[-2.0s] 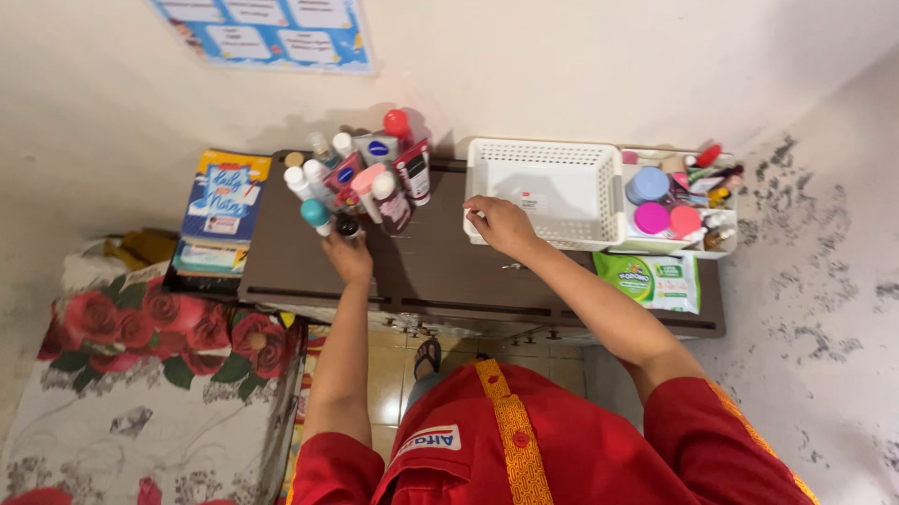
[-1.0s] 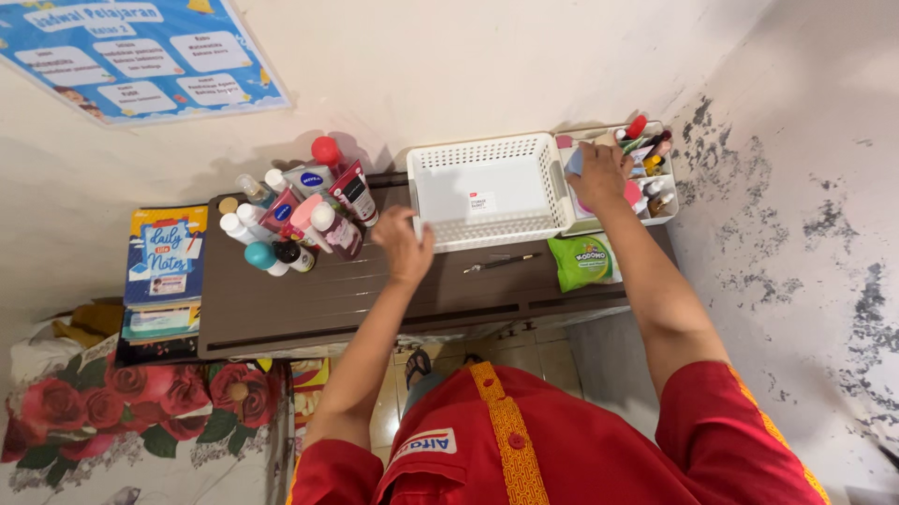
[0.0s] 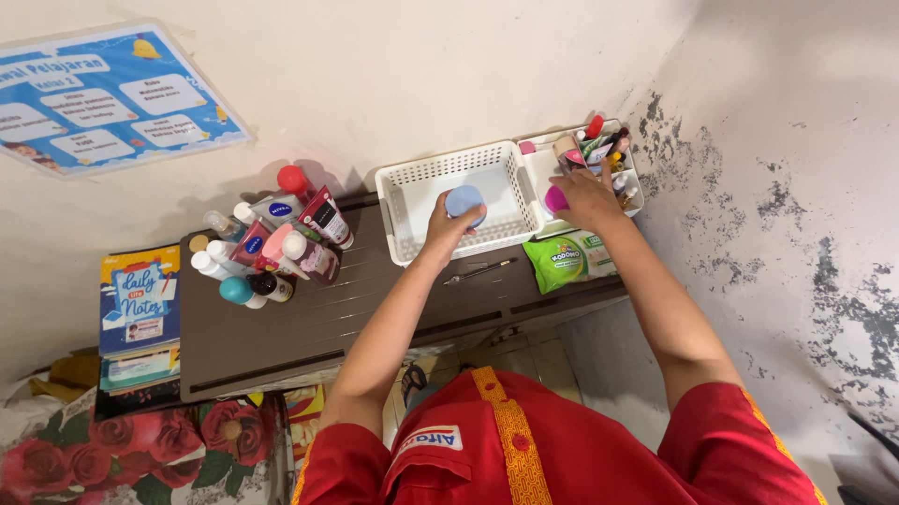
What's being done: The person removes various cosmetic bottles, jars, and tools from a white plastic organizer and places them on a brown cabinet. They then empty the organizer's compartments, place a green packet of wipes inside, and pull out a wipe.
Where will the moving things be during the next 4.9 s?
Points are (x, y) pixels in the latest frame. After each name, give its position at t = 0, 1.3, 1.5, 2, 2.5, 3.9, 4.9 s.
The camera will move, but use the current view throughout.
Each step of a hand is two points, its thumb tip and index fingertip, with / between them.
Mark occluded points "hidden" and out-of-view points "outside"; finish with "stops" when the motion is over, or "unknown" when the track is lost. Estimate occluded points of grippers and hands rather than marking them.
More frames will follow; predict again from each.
blue-lidded jar: (465, 205) (247, 336) (231, 343) (219, 344) (225, 334) stops
magenta-lidded jar: (558, 199) (359, 275) (351, 283) (356, 280) (323, 294) (272, 319) (272, 319)
coral-lidded jar: (582, 193) (582, 193) (582, 193) (582, 193) (582, 193) hidden (486, 193)
left hand: (479, 208)/(464, 192) (268, 341)/(231, 336) (249, 350)/(205, 346) (239, 351)/(193, 344) (328, 307)/(306, 288) (430, 241)/(415, 234) (498, 206)/(483, 171)
right hand: (558, 218)/(554, 180) (349, 299)/(334, 272) (339, 309)/(330, 279) (342, 307)/(337, 268) (323, 330)/(296, 278) (544, 191)/(570, 158) (523, 174)/(534, 155)

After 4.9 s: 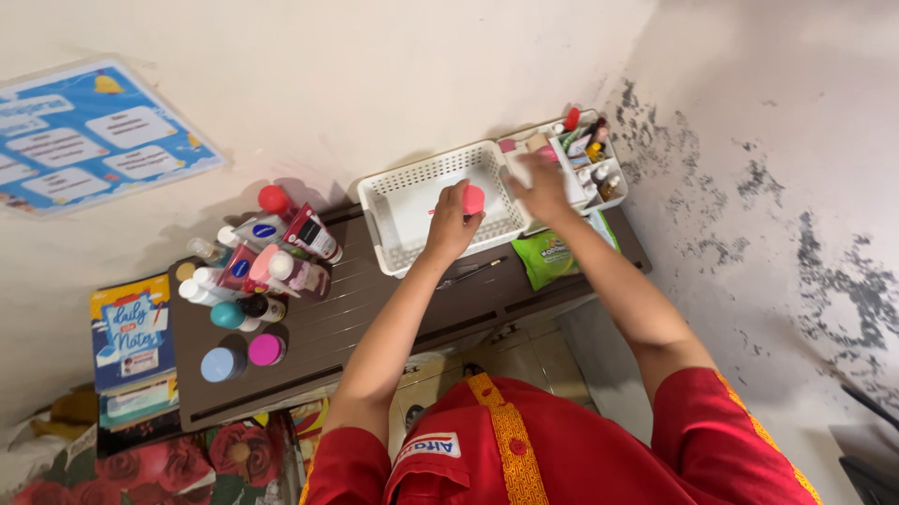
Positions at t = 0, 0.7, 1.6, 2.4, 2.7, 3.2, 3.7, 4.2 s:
coral-lidded jar: (472, 199) (327, 307) (253, 376) (256, 359) stops
beige-capped cosmetic bottle: (541, 149) (523, 133) (305, 318) (286, 312) (273, 299) (283, 286) stops
thin black makeup brush: (480, 268) (480, 268) (480, 268) (480, 268) (480, 268) (501, 253) (524, 236) (550, 218)
small metal tweezers: (445, 283) (445, 283) (445, 283) (445, 283) (445, 283) (445, 283) (471, 270) (500, 253)
left hand: (483, 214)/(465, 179) (342, 322)/(310, 303) (256, 385)/(222, 377) (248, 356)/(239, 359) (287, 323)/(271, 321) (430, 295)/(427, 290) (471, 277)/(465, 267) (493, 263)/(489, 261)
right hand: (507, 179)/(518, 158) (506, 161)/(527, 137) (292, 350)/(294, 321) (283, 353)/(277, 334) (314, 332)/(306, 318) (479, 275)/(463, 259) (488, 262)/(482, 258) (573, 194)/(569, 188)

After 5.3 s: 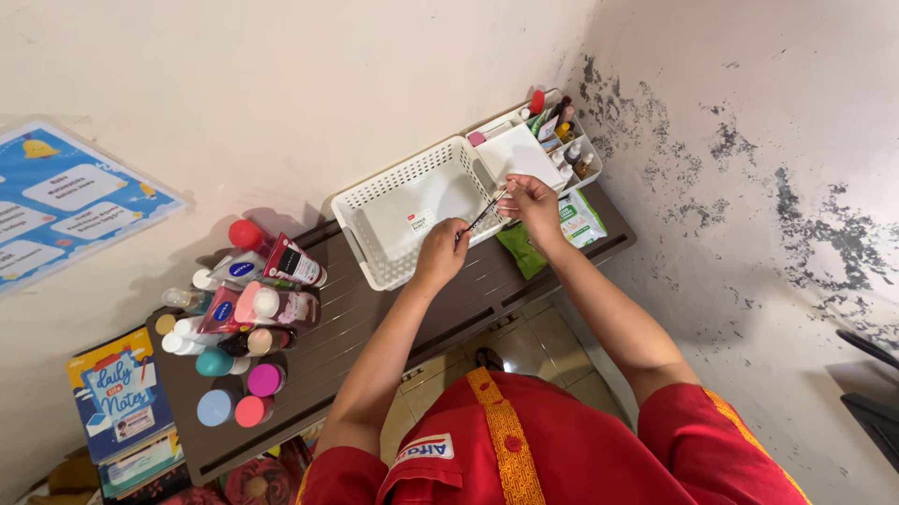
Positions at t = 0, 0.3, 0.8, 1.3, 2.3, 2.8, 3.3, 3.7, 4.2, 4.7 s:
thin black makeup brush: (487, 209) (476, 210) (465, 199) (461, 182) (435, 156) (396, 171) (320, 233) (311, 319) (304, 337) hidden
small metal tweezers: (469, 227) (471, 223) (458, 216) (451, 204) hidden hidden hidden hidden hidden hidden
small pale pink tube: hidden hidden hidden hidden (441, 181) (410, 194) (350, 234) (350, 314) (344, 330) (342, 331)
small green tube: (539, 123) (539, 123) (539, 123) (539, 123) (539, 123) (545, 133) (442, 115) (326, 280) stops
small beige makeup tube: hidden hidden hidden hidden hidden hidden (454, 136) (358, 277) (353, 289) hidden
left hand: (468, 232)/(464, 228) (473, 226)/(473, 213) (461, 214)/(463, 205) (457, 198)/(454, 178) (455, 180)/(442, 182) (421, 195)/(411, 197) (346, 251)/(334, 248) (338, 339)/(326, 334) (330, 351)/(319, 342) (327, 355)/(315, 341)
right hand: (513, 185)/(507, 180) (488, 192)/(483, 186) (559, 128)/(557, 112) (556, 126)/(560, 123) (554, 137)/(549, 125) (553, 136)/(559, 138) (463, 143)/(460, 128) (334, 287)/(333, 287) (326, 306)/(325, 303) (324, 351)/(306, 344)

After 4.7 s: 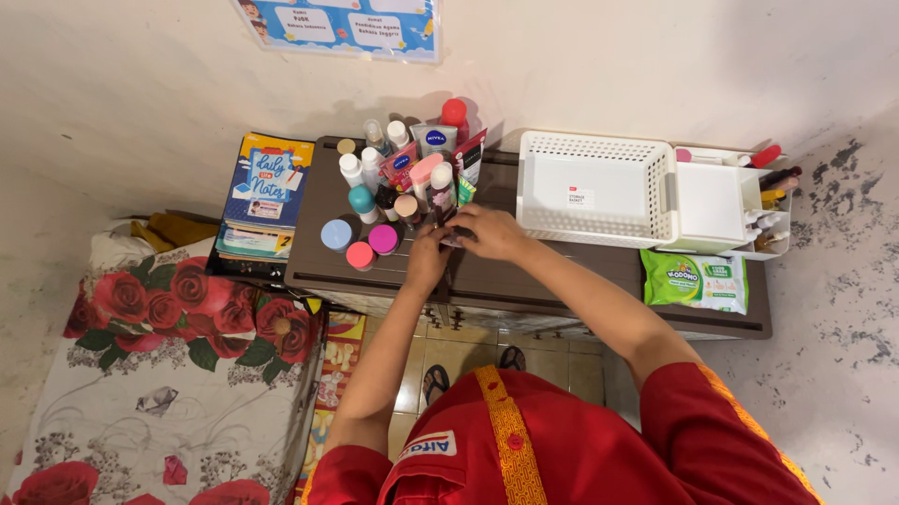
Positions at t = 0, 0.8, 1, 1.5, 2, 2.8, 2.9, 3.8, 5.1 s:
small metal tweezers: hidden hidden hidden (371, 257) (375, 246) (371, 238) stops
small pale pink tube: (451, 240) (449, 217) (449, 217) (448, 209) stops
dark dropper bottle with white cap: hidden hidden hidden hidden hidden hidden hidden (857, 186) (636, 154)
left hand: (450, 247)/(449, 229) (429, 250)/(426, 246) (428, 252)/(426, 252) (411, 251)/(413, 246) (416, 243)/(417, 237) (627, 212)/(634, 188) (649, 213)/(659, 190) (771, 199)/(777, 174) (641, 166)/(633, 146)
right hand: (462, 240)/(451, 226) (455, 218)/(454, 205) (456, 219)/(452, 203) (468, 225)/(465, 204) (480, 230)/(477, 209) (708, 197)/(720, 181) (753, 207)/(771, 194) (862, 180)/(871, 168) (830, 171)/(838, 173)

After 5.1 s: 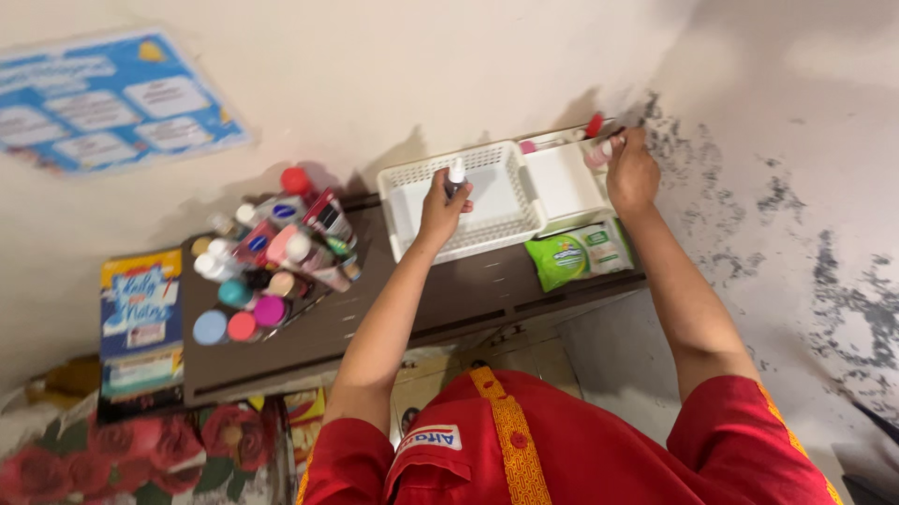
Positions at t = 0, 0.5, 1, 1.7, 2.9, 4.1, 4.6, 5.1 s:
dark dropper bottle with white cap: (455, 180) (346, 256) (295, 322) (299, 310) stops
pink dropper bottle: (601, 153) (372, 224) (328, 299) (324, 291) (319, 281) stops
small serum bottle with white cap: hidden hidden hidden hidden hidden (518, 195) (464, 176) (337, 277)
amber dropper bottle: hidden hidden hidden hidden hidden (610, 157) (479, 167) (353, 269)
left hand: (468, 186)/(457, 170) (348, 280)/(328, 254) (297, 336)/(278, 322) (291, 326)/(273, 317) (497, 200)/(499, 184) (525, 189)/(527, 173) (474, 190)/(459, 155) (334, 291)/(316, 275)
right hand: (617, 140)/(625, 139) (355, 208)/(354, 207) (292, 305)/(299, 296) (291, 305)/(295, 291) (603, 177)/(621, 153) (606, 153)/(613, 150) (461, 166)/(465, 157) (326, 279)/(321, 267)

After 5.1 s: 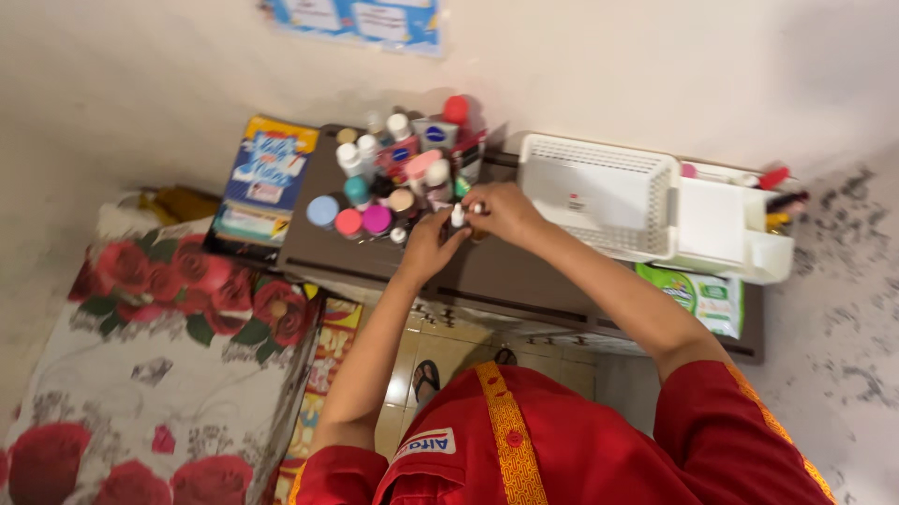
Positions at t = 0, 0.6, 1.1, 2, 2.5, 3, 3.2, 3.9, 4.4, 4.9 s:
small serum bottle with white cap: (457, 217) (411, 257) (414, 255) (420, 230) stops
amber dropper bottle: (479, 217) (427, 242) (430, 234) (434, 220) stops
yellow cosmetic tube: (777, 220) (777, 220) (777, 220) (777, 220) (777, 220) (780, 202) (786, 202) (746, 158) (657, 161) (657, 165)
left hand: (468, 232)/(455, 208) (418, 269)/(403, 248) (425, 265)/(403, 244) (646, 178)/(665, 147) (701, 181)/(726, 154) (690, 175)/(705, 150) (686, 174)/(703, 148) (736, 173)/(741, 154) (657, 173)/(650, 167) (656, 179)/(649, 169)
right hand: (468, 218)/(468, 204) (422, 251)/(424, 241) (422, 254)/(417, 242) (689, 187)/(705, 167) (774, 209)/(798, 191) (774, 204)/(785, 195) (803, 199)/(794, 195) (748, 163)/(750, 163) (759, 247)/(755, 270) (755, 243)/(740, 251)

